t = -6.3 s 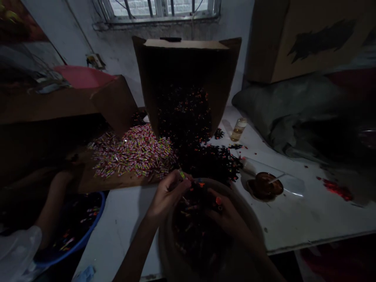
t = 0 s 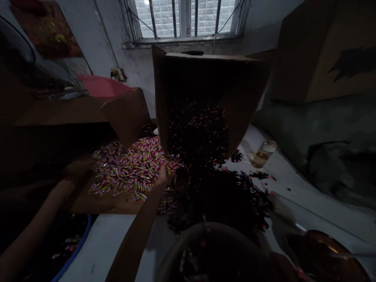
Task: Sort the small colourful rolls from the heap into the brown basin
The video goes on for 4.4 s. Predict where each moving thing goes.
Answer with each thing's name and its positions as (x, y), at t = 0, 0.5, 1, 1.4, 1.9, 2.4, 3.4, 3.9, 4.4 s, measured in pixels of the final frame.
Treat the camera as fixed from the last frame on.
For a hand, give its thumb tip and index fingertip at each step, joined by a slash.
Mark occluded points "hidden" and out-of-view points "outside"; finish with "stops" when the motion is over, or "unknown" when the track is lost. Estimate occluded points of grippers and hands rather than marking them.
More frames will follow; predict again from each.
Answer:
handful of pink and yellow striped rolls: (171, 166) (170, 171) (169, 177) (182, 201) (188, 218) (194, 228) (199, 237) (190, 238) (203, 266)
handful of black pieces with coloured tips: hidden hidden (210, 235) (229, 226) (229, 234) (238, 238) (243, 258) (253, 262) (263, 266)

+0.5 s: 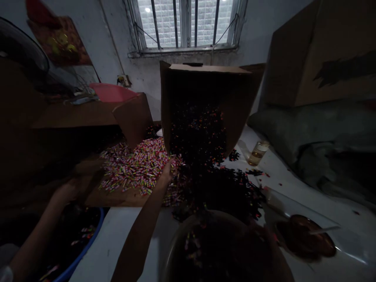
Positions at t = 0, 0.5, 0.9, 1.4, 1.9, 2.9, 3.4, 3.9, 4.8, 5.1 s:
handful of pink and yellow striped rolls: (174, 169) (173, 174) (186, 191) (192, 201) (197, 208) (201, 215) (195, 215) (205, 237) (216, 241) (216, 241)
handful of black pieces with coloured tips: hidden (210, 221) (226, 210) (225, 213) (231, 214) (235, 229) (242, 231) (250, 233) (260, 245) (263, 250)

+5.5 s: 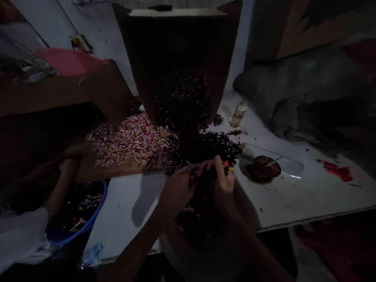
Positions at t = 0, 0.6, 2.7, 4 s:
handful of pink and yellow striped rolls: (192, 178) (189, 169) hidden (159, 183)
handful of black pieces with coloured tips: (216, 172) (225, 165) hidden hidden
left hand: (192, 179)/(198, 179) (202, 178)/(202, 175) (169, 172)/(171, 179) (169, 179)/(165, 176)
right hand: (217, 155)/(209, 171) (234, 147)/(223, 160) unknown

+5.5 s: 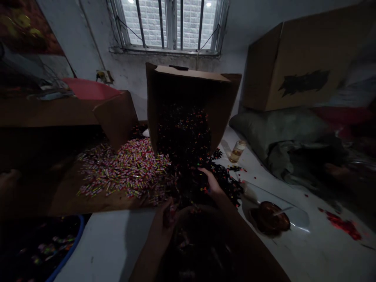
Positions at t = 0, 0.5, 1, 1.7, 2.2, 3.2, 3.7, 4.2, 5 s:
bunch of black pieces with green and orange tips: (201, 181) (203, 195) (206, 215) (208, 216) (208, 223) (204, 226) (217, 226) (225, 229) (220, 217)

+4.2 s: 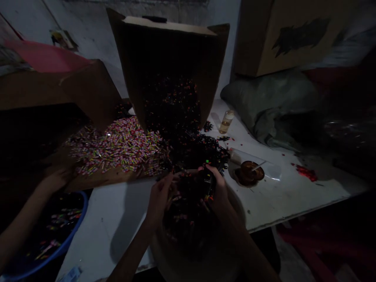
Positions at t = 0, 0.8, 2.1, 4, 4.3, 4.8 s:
handful of pink and yellow striped rolls: (168, 181) (166, 178) (166, 177) (153, 186) (163, 192) (182, 203)
bunch of black pieces with green and orange tips: (208, 181) (202, 172) (195, 186) (207, 180) (211, 175) (202, 181)
left hand: (174, 175)/(179, 182) (179, 172)/(176, 171) (183, 176)/(183, 176) (161, 185)/(163, 188) (174, 187)/(174, 193) (187, 189)/(186, 187)
right hand: (202, 183)/(204, 169) (192, 178)/(191, 173) (183, 199)/(182, 200) (203, 181)/(202, 162) (204, 178)/(208, 158) (201, 183)/(199, 164)

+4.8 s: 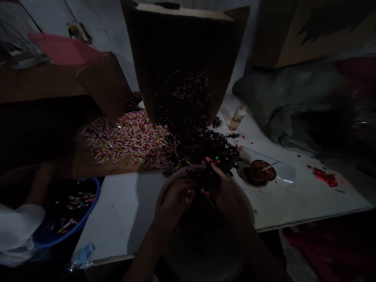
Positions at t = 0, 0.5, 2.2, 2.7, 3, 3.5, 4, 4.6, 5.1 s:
handful of pink and yellow striped rolls: (188, 197) (180, 184) hidden hidden hidden hidden hidden (177, 179) (177, 178)
bunch of black pieces with green and orange tips: (209, 177) (210, 175) (202, 182) (200, 184) (202, 185) (206, 187) (202, 187) (204, 182) (202, 181)
left hand: (194, 184)/(193, 182) (191, 176)/(191, 180) (189, 183)/(188, 176) (186, 180)/(184, 181) (177, 179)/(175, 181) (176, 180)/(177, 183) (185, 177)/(186, 174) (187, 178)/(186, 178) (187, 178)/(185, 178)
right hand: (208, 179)/(206, 160) (209, 177)/(212, 158) (207, 167)/(202, 158) (198, 169)/(197, 165) unknown

